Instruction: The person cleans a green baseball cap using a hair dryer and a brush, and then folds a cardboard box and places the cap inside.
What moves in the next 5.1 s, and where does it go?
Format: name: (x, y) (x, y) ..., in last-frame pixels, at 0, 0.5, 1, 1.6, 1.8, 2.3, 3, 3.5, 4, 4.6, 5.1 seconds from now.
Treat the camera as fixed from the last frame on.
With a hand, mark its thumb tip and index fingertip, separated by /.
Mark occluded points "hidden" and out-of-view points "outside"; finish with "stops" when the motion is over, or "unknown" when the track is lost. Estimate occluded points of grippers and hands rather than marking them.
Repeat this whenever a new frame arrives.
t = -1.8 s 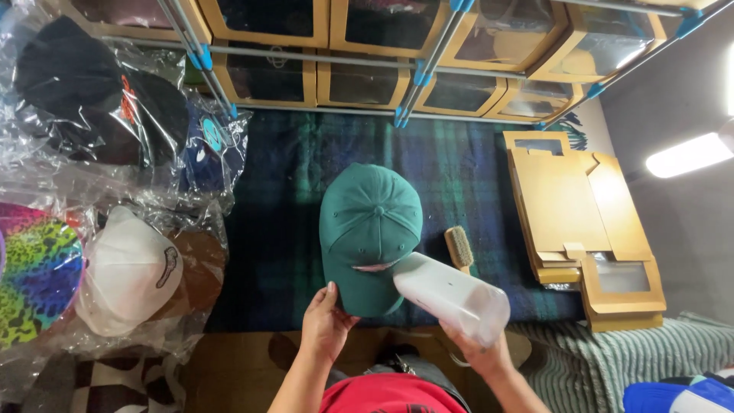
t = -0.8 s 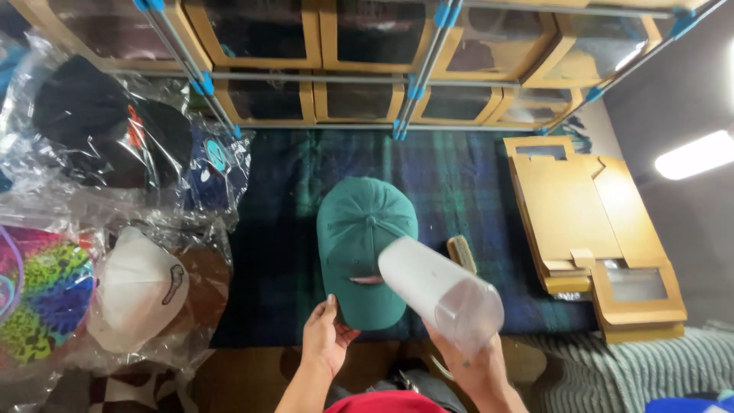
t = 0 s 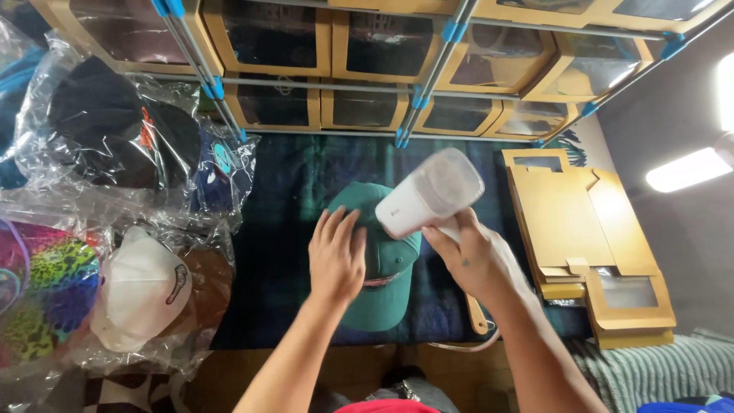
white handheld hair dryer: (430, 197) (433, 200) (426, 188) (414, 172) (415, 184) (425, 189) (451, 227) (453, 216) (427, 201) (450, 217) (465, 265)
left hand: (360, 235)/(351, 215) (367, 193)/(373, 184) (374, 232)/(343, 205) (394, 247)/(346, 213) (395, 243)/(348, 209) (399, 245)/(345, 206) (395, 244)/(344, 203) (389, 248)/(374, 203) (392, 250)/(364, 197) stops
right hand: (424, 233)/(450, 229) (432, 232)/(458, 221) (427, 221)/(439, 201) (416, 205)/(430, 191) (418, 216)/(431, 203) (420, 218)/(445, 212) (459, 232)/(454, 246) (454, 252)/(463, 241) (416, 232)/(439, 220) (444, 247)/(460, 247) (466, 278)/(459, 286)

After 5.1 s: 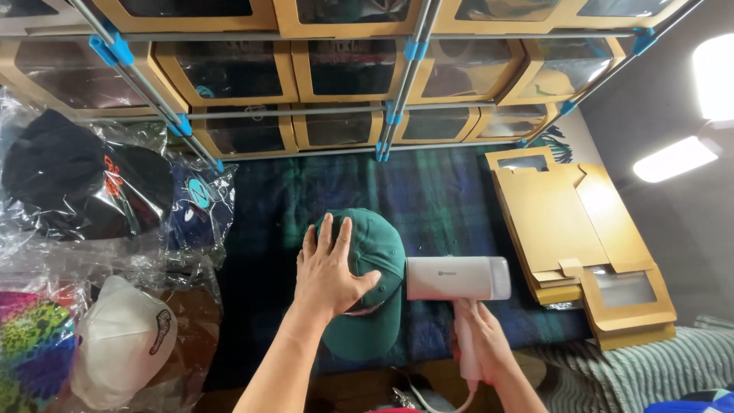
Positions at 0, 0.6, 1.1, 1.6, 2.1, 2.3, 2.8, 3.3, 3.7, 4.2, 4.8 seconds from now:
white handheld hair dryer: (459, 282) (458, 245) (335, 239) (343, 208) (364, 204) (381, 202) (376, 198) (333, 183) (366, 199) (395, 186) (302, 202)
left hand: (377, 274)/(346, 219) (347, 250)/(310, 222) (336, 288)/(334, 257) (330, 241)/(325, 227) (339, 237)/(327, 217) (345, 229)/(342, 216) (334, 225)/(332, 220) (305, 208)/(296, 191) (330, 222)/(319, 207) (362, 205)/(352, 195) (280, 230)/(275, 220)
right hand: (460, 297)/(454, 304) (462, 261)/(458, 268) (336, 329)/(339, 301) (348, 311)/(347, 277) (347, 314)/(345, 278) (347, 315)/(345, 278) (345, 313)/(343, 278) (345, 305)/(346, 271) (342, 306)/(348, 268) (348, 310)/(350, 271) (360, 263)/(374, 220)

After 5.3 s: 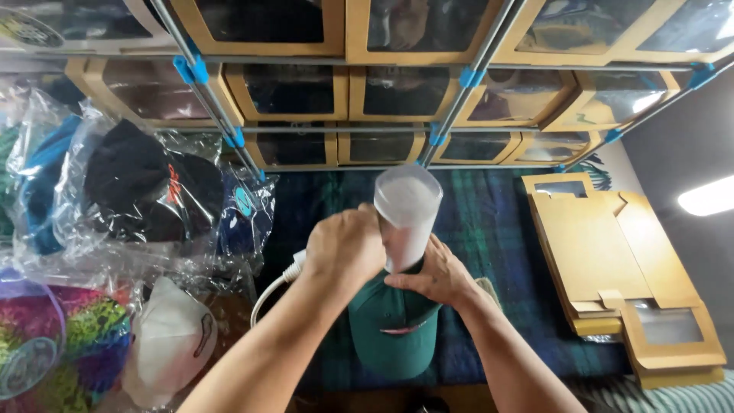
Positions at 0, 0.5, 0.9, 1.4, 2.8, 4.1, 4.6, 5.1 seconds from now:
white handheld hair dryer: (405, 218) (307, 244) (329, 254) (378, 225) (304, 260) (380, 286) (325, 347) (283, 272)
left hand: (366, 219)/(363, 223) (310, 276)/(301, 276) (324, 292)/(313, 287) (350, 256)/(346, 250) (315, 289)/(313, 298) (375, 320)/(354, 295) (345, 358)/(346, 361) (299, 282)/(302, 287)
right hand: (386, 282)/(411, 228) (401, 245)/(412, 222) (403, 239)/(409, 225) (414, 238)/(410, 225) (411, 229)/(413, 218) (411, 223)/(409, 214) (413, 224)/(411, 215) (482, 282)/(495, 265)

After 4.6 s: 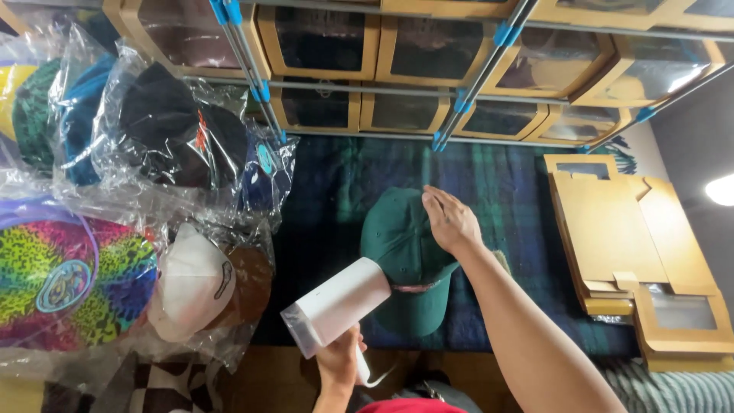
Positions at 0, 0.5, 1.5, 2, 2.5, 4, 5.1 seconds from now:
white handheld hair dryer: (336, 306) (297, 233) stops
wooden-handled brush: (501, 262) (500, 265) (469, 214) (445, 189) (456, 177) (463, 280) (470, 255)
left hand: (354, 322)/(354, 325) (311, 249)/(314, 254) (371, 310)/(367, 303) (432, 272)/(400, 238) (417, 259)/(396, 233) (400, 245)/(381, 212) (399, 247)/(379, 214)
right hand: (427, 193)/(426, 187) (493, 258)/(507, 243) (473, 240)/(480, 244) (460, 225)/(454, 203) (468, 202)/(463, 188) (471, 297)/(469, 280) (474, 264)/(469, 253)

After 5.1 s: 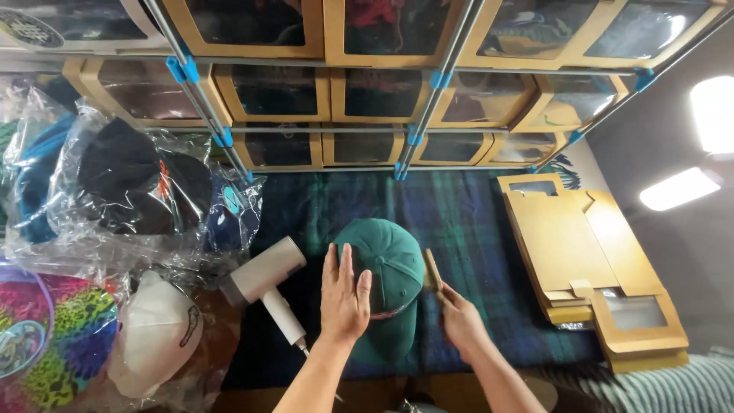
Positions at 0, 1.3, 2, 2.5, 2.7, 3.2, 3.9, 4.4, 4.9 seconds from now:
wooden-handled brush: (432, 275) (337, 211) (375, 230) (320, 245) (313, 258) (302, 289) (313, 229) (309, 210) (360, 245)
left hand: (365, 274)/(344, 244) (341, 240)/(332, 234) (368, 240)/(360, 244) (321, 270)/(319, 260) (316, 284)/(311, 270) (316, 312)/(312, 298) (305, 256)/(310, 258) (306, 238)/(305, 242) (373, 299)/(367, 292)
right hand: (439, 284)/(435, 273) (388, 299)/(384, 281) (391, 304)/(386, 284) (388, 301)/(384, 280) (388, 297)/(384, 277) (387, 296)/(381, 276) (385, 297)/(382, 277) (386, 296)/(382, 276) (397, 312)/(389, 275)

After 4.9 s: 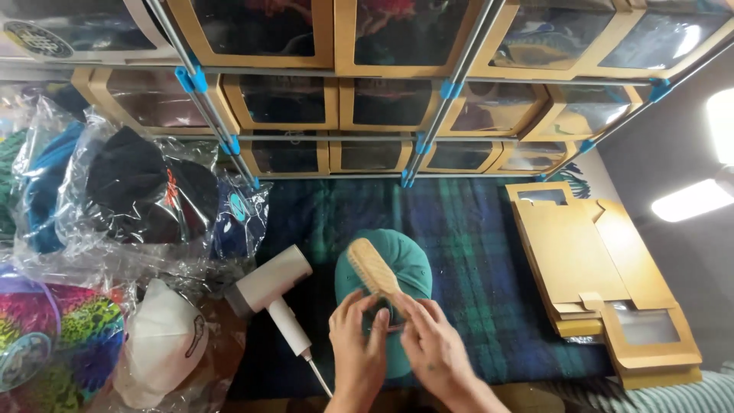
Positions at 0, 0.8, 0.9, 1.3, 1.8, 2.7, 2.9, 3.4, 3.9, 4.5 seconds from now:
white handheld hair dryer: (271, 283) (271, 283) (271, 283) (271, 283) (271, 283) (274, 286) (265, 287) (357, 243) (416, 213) (401, 209)
wooden-handled brush: (377, 274) (435, 251) (428, 241) (455, 285) (374, 360) (471, 295) stops
left hand: (383, 314)/(377, 307) (397, 324)/(374, 292) (395, 327)/(370, 294) (357, 341)/(332, 322) (344, 352)/(348, 349) (294, 310)/(279, 316) (296, 312)/(285, 307) (339, 268)/(324, 242) (383, 231)/(373, 220) (366, 228)/(360, 220)
right hand: (407, 328)/(400, 291) (448, 251)/(435, 254) (447, 254)/(442, 246) (458, 314)/(454, 309) (396, 381)/(395, 358) (475, 323)/(479, 308) (437, 310)/(445, 288) (380, 307)/(389, 280) stops

